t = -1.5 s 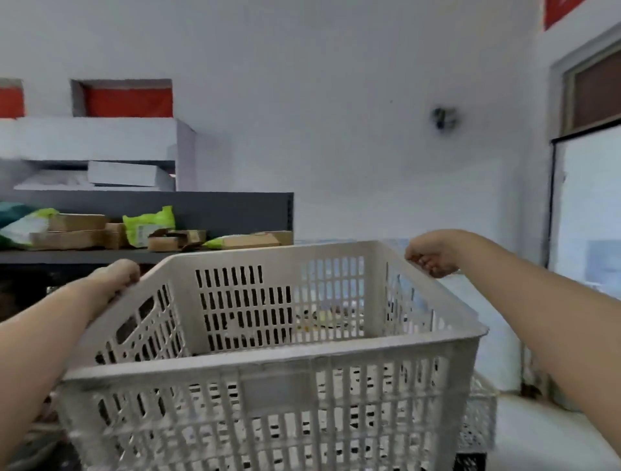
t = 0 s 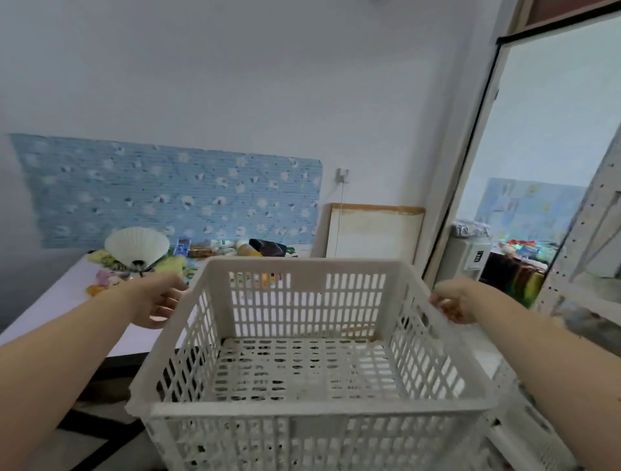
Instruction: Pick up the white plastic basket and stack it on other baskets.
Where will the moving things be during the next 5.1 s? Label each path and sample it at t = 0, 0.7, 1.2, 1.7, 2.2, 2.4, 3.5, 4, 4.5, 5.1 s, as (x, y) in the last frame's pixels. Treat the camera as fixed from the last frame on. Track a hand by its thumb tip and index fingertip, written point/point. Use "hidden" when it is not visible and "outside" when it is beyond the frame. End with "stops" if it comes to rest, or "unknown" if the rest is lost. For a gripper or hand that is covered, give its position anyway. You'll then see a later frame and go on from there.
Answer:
white plastic basket with long slots: (306, 364) (310, 304) (317, 312) (313, 316) (315, 323) (305, 326) hidden (303, 403) (304, 407) (308, 407)
left hand: (187, 298)/(182, 305) (215, 296)/(216, 299) (202, 302)/(205, 306) (201, 307)/(199, 311) stops
right hand: (433, 307)/(435, 309) (376, 285)/(376, 283) (373, 286)/(372, 289) (368, 291)/(371, 295) (369, 289)/(370, 293) (370, 286)/(368, 293) unknown

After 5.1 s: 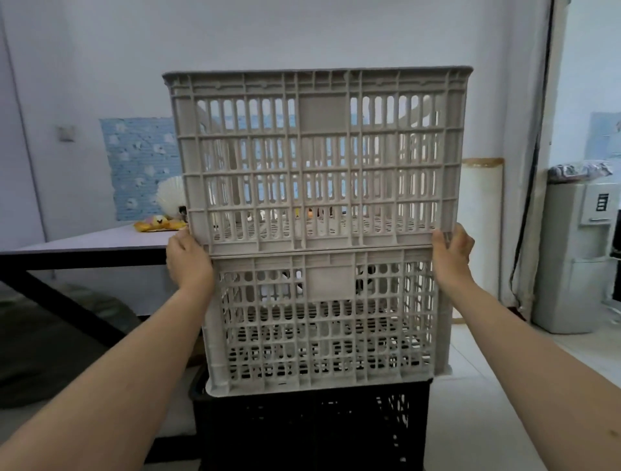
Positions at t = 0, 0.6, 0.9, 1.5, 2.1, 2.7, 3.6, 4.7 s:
white plastic basket with long slots: (320, 162) (296, 191) stops
white plastic basket with oval holes: (325, 320) (327, 309) (329, 309) (312, 309) (305, 309) (299, 308) (287, 305) (304, 297)
left hand: (181, 232)/(199, 238) (234, 352)/(213, 359) (233, 356)/(214, 367) (215, 355)/(197, 363) (214, 354)/(190, 360) (215, 355)/(187, 361) (219, 375)/(201, 382) (224, 398)/(203, 367)
right hand: (437, 229)/(452, 222) (419, 346)/(443, 337) (424, 345)/(433, 352) (408, 338)/(421, 353) (410, 341)/(419, 356) (388, 387)/(402, 364) (393, 400)/(431, 386) (396, 392)/(423, 380)

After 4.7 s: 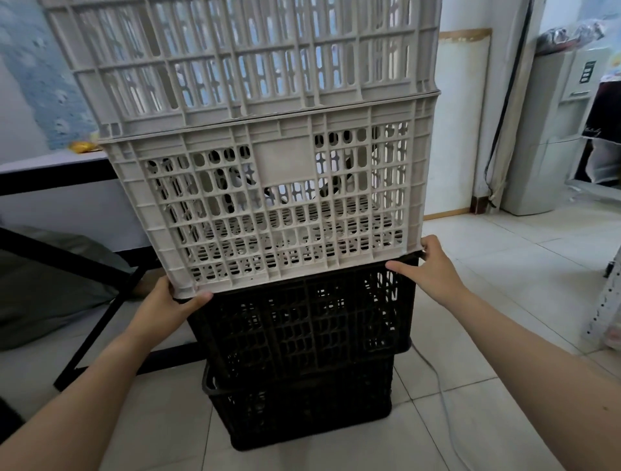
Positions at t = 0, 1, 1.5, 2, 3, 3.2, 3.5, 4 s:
black plastic crate: (306, 325) (306, 325) (309, 322) (310, 315) (303, 314) (302, 313) (301, 311) (308, 308)
left hand: (212, 293)/(185, 273) (211, 294)/(171, 280) (209, 344)/(202, 331) (225, 382)/(207, 377) (211, 379)/(208, 378) (213, 380)/(208, 379) (212, 381)/(209, 380) (216, 380)/(216, 376)
right hand: (386, 264)/(411, 251) (384, 263)/(419, 237) (390, 297)/(401, 277) (391, 311)/(405, 305) (384, 326)/(390, 323) (385, 325)/(392, 326) stops

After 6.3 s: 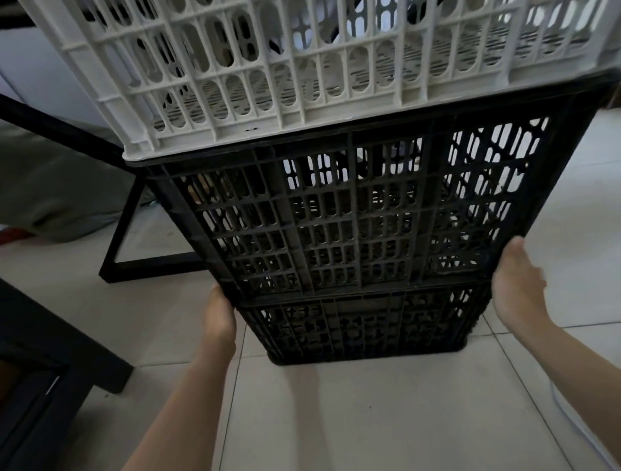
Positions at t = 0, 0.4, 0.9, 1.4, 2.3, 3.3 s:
white plastic basket with oval holes: (330, 58) (330, 58) (330, 58) (330, 58) outside outside
black plastic crate: (361, 206) (358, 205) (354, 208) (372, 213) stops
left hand: (230, 282)/(246, 279) (221, 281)/(237, 280) (219, 273)/(210, 262) (173, 235)/(147, 213) (152, 144)/(115, 133) outside
right hand: (511, 236)/(488, 244) (520, 235)/(490, 242) (513, 237)/(491, 236) (590, 166)/(535, 161) (581, 71)/(617, 36) (440, 44)/outside

